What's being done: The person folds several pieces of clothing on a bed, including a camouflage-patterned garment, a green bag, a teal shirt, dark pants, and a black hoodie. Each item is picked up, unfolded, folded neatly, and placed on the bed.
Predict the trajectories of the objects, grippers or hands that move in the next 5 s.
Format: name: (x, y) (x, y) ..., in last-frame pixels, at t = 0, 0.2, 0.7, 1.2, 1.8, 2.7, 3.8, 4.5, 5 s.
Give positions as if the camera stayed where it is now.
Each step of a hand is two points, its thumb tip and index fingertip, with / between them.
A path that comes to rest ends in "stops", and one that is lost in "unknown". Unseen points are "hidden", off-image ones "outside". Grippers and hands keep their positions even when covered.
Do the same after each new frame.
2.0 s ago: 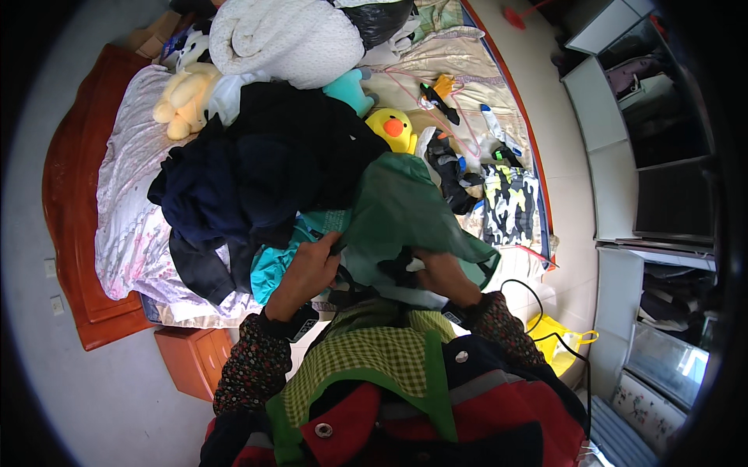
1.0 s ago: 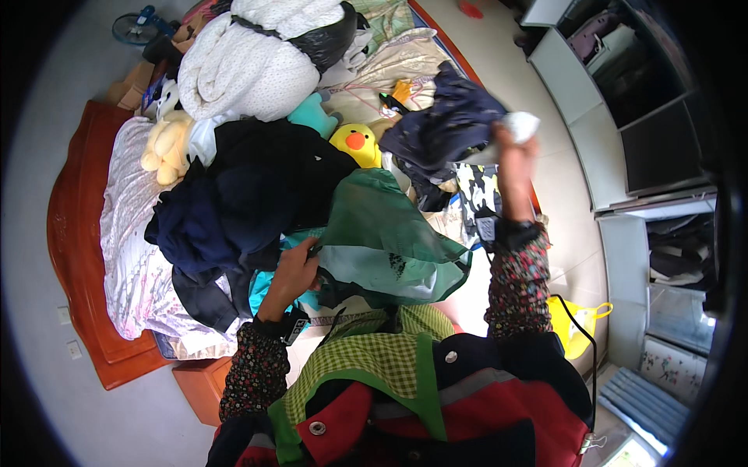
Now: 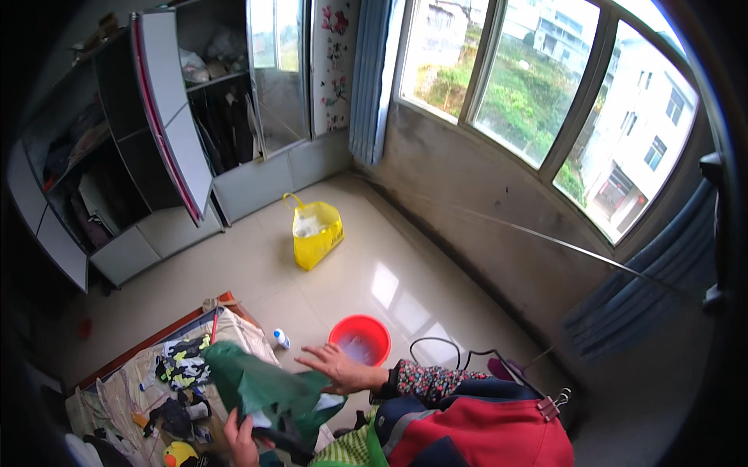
green tote bag: (271, 395) (321, 362) (418, 270) (463, 217) (416, 144) (420, 85) (460, 91) (455, 98) (459, 99)
left hand: (252, 416)/(246, 404) (291, 376)/(296, 370) (405, 266)/(407, 264) (438, 230)/(432, 222) (387, 181)/(391, 185) (391, 107)/(393, 110) (437, 68)/(438, 65) (437, 80)/(439, 82) (437, 90)/(435, 90)
right hand: (324, 386)/(298, 357) (355, 355)/(343, 338) (448, 296)/(436, 273) (484, 208)/(482, 200) (458, 117)/(453, 114) (457, 82)/(455, 77) (469, 121)/(480, 125) (479, 107)/(477, 110) (481, 103)/(481, 104)

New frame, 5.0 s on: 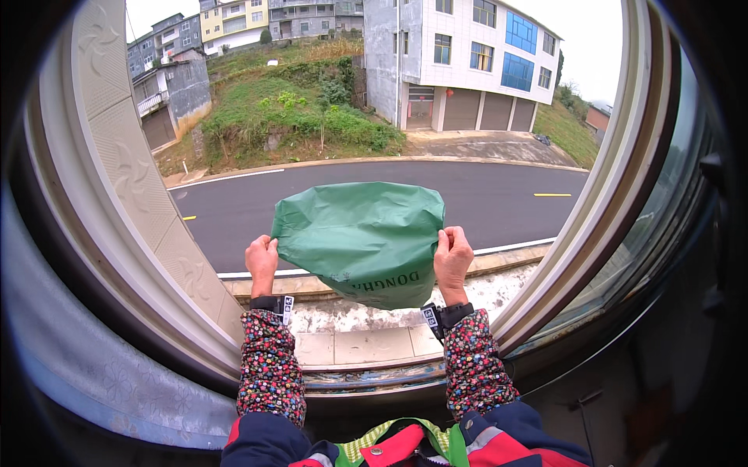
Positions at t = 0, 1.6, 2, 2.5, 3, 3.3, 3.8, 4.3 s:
green tote bag: (362, 242) hidden (662, 368) (629, 458) outside hidden hidden hidden
right hand: (443, 229)/(445, 233) (484, 443)/(492, 430) (602, 445)/(604, 444) outside unknown

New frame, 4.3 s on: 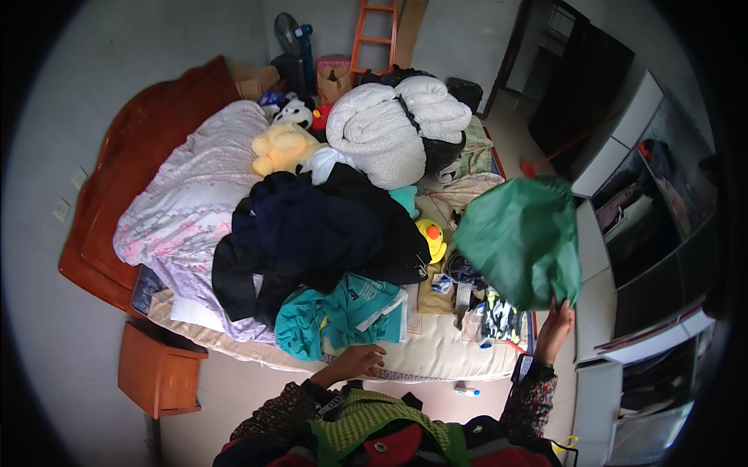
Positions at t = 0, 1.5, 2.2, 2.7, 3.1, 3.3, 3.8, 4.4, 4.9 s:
green tote bag: (524, 239) (489, 223) stops
small dark navy garment: (462, 269) (462, 269) (462, 269) (462, 269) (453, 272) (431, 254) (446, 242) (455, 250) (455, 250)
camouflage-patterned garment: (503, 318) (503, 318) (498, 306) (548, 304) (520, 314) (453, 326) (506, 428) (545, 322) (500, 309)
white sock with blue trim: (486, 342) (486, 342) (486, 342) (486, 342) (486, 342) (458, 284) (492, 278) stops
gray ribbed sock: (462, 300) (462, 300) (462, 300) (462, 300) (462, 300) (434, 288) (452, 284) stops
left hand: (377, 361)/(383, 355) (296, 319)/(294, 312) (284, 380)/(284, 381) (406, 323)/(409, 319) (476, 309)/(486, 304) (433, 263)/(439, 260) (443, 256)/(455, 246) (392, 391)/(395, 391) (374, 374)/(372, 372)
right hand: (568, 303)/(561, 311) (454, 367)/(451, 366) (503, 315)/(516, 314) (546, 329)/(554, 322) (502, 338)/(512, 336) (438, 356)/(444, 341) (503, 441)/(501, 445) (546, 344)/(547, 341) (496, 317)/(514, 304)

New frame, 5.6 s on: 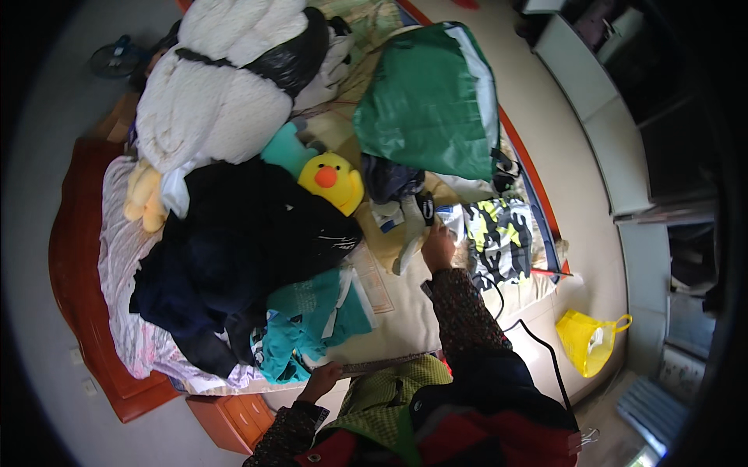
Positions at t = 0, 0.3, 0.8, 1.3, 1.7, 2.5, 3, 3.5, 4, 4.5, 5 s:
teal long-sleeve shirt: (313, 321) (313, 321) (312, 320) (326, 355) (331, 310) (182, 270) (192, 278) (339, 310) (306, 337) (310, 321) (321, 314)
white sock with blue trim: (451, 222) (442, 235) (374, 223) (326, 244) (326, 244) (326, 244) (326, 244) (326, 244) (326, 244) (326, 244) hidden
left hand: (340, 370)/(339, 366) (331, 379)/(331, 374) (288, 356)/(264, 341) (308, 394)/(317, 371) (312, 407)/(253, 347) (52, 349)/(47, 335) (83, 341)/(65, 329) (292, 386)/(293, 381) (289, 398)/(277, 387) (299, 358)/(278, 340) (287, 347)/(274, 324)
right hand: (428, 240)/(433, 228) (424, 261)/(429, 252) (405, 234)/(406, 220) (325, 380)/(292, 362) (245, 359)/(245, 329) (283, 180)/(300, 180) (323, 187)/(314, 172) (424, 348)/(418, 346) (302, 401)/(278, 381) (267, 343)/(263, 337) (228, 347)/(225, 324)

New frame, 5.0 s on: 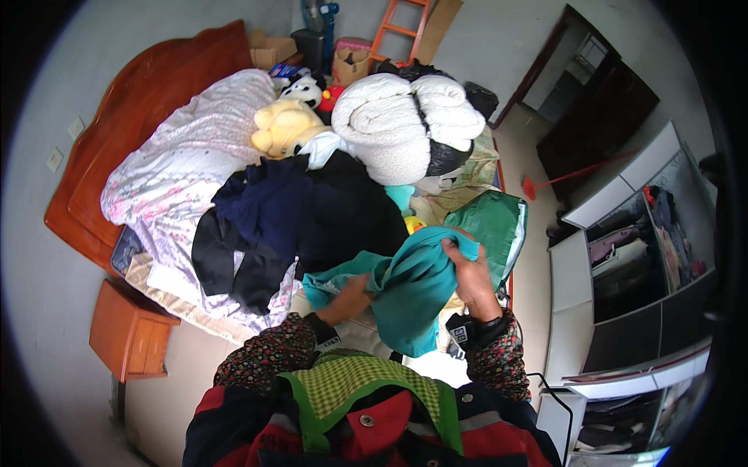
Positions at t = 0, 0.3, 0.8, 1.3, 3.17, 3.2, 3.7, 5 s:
teal long-sleeve shirt: (407, 286) (420, 259) (504, 177) (478, 173) (449, 256) (451, 256) (500, 225) (506, 230)
left hand: (380, 288)/(386, 269) (362, 189)/(367, 184) (396, 15)/(413, 3) (403, 6)/(404, 5) (484, 190)/(497, 176) (485, 187)/(498, 170) (423, 206)/(421, 198) (439, 240)/(447, 211)
right hand: (446, 240)/(439, 233) (513, 230)/(508, 230) (622, 223)/(625, 203) (626, 166)/(615, 156) (488, 195)/(492, 164) (495, 190)/(500, 162) (586, 118)/(595, 112) (588, 131)/(597, 125)

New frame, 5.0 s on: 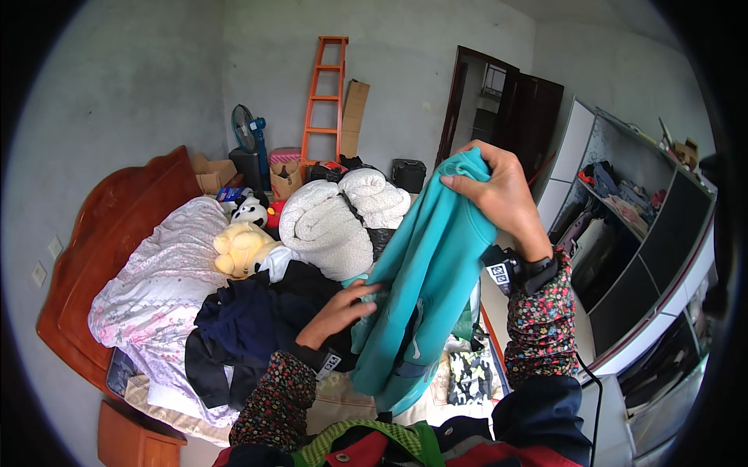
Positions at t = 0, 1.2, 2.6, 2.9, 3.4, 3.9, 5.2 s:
teal long-sleeve shirt: (423, 280) (419, 277) (463, 295) (476, 290) (445, 311) (378, 391) (378, 382)
left hand: (381, 308)/(383, 284) (351, 302)/(346, 299) (320, 274)/(338, 243) (360, 235)/(356, 225) (332, 236)/(344, 231) (278, 313)/(286, 313) (282, 316)/(285, 310)
right hand: (446, 181)/(456, 170) (499, 135)/(507, 130) (590, 254)/(590, 254) (595, 244)/(598, 242) (551, 377)/(558, 364) (341, 464)/(334, 449) (425, 352)/(434, 346)

